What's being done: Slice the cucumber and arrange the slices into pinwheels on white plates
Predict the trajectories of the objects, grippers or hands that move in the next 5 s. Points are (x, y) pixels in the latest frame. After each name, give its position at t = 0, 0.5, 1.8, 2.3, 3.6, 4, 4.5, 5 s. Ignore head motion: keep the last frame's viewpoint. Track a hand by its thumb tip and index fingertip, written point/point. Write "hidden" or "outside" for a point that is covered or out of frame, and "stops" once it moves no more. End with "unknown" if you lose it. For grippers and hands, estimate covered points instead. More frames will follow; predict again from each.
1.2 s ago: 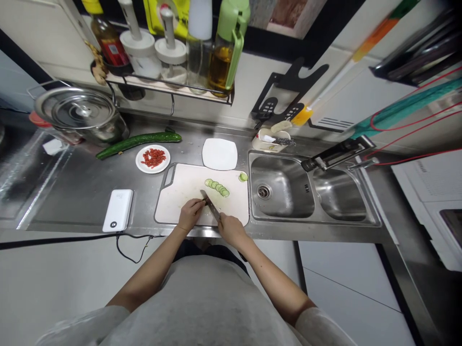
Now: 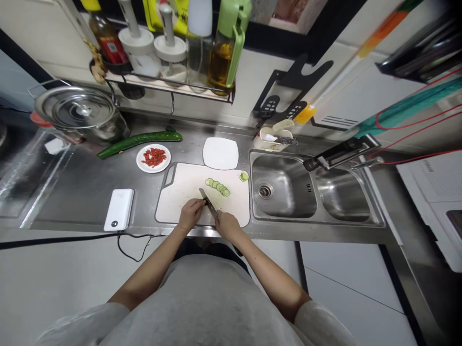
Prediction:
kitchen knife with black handle: (211, 207) (208, 202) (243, 216) (254, 220) (214, 207) stops
left hand: (203, 205)/(207, 203) (203, 205)/(206, 202) (232, 204)/(231, 202) (247, 177)/(249, 176) (203, 205)/(206, 202) stops
right hand: (218, 219)/(217, 217) (214, 216)/(214, 214) (248, 221)/(245, 205) (262, 230)/(263, 215) (221, 218)/(222, 219) stops

